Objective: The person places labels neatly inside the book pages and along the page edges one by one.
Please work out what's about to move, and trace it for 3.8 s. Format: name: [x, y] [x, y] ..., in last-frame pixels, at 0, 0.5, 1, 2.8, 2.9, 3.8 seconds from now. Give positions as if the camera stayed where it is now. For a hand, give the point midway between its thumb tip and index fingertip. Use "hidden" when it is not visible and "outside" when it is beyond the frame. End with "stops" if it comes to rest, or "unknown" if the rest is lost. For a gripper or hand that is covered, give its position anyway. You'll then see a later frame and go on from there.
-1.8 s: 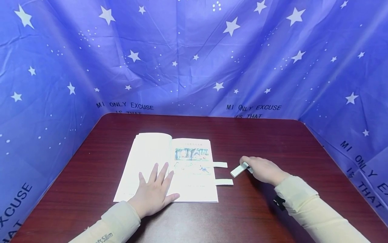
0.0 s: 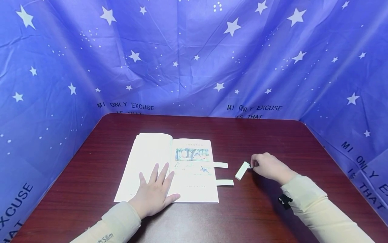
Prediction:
pale green sticky label: [252, 167] [250, 162] [246, 162] [232, 157] [231, 157] [221, 156]
right hand: [260, 169] [255, 164] [252, 163] [232, 157] [232, 157] [222, 155]

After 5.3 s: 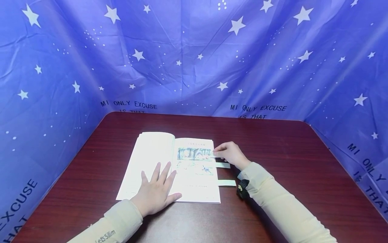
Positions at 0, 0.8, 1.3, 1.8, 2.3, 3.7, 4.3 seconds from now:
right hand: [219, 153] [218, 153] [217, 154] [216, 155] [219, 158] [225, 161] [227, 159]

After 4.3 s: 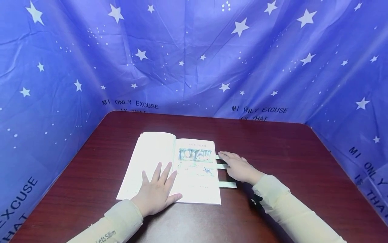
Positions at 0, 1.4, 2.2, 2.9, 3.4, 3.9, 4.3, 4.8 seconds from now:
pale green sticky label pad: hidden [245, 173] [246, 175] [246, 179] [246, 181] [251, 176] stops
pale green sticky label: hidden hidden hidden [246, 173] [249, 171] [255, 166] [253, 168] [252, 168]
right hand: [228, 161] [249, 174] [250, 177] [251, 175] [256, 172] [262, 165] [260, 167] [259, 168]

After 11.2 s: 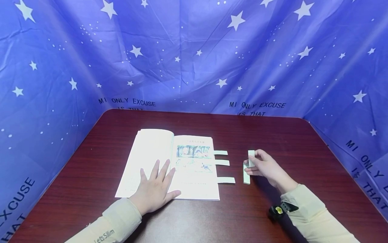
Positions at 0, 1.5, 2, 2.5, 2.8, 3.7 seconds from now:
pale green sticky label: [252, 159] [241, 162] [238, 164] [242, 165] [244, 166] [244, 169]
right hand: [254, 159] [247, 162] [243, 163] [247, 165] [249, 168] [243, 166]

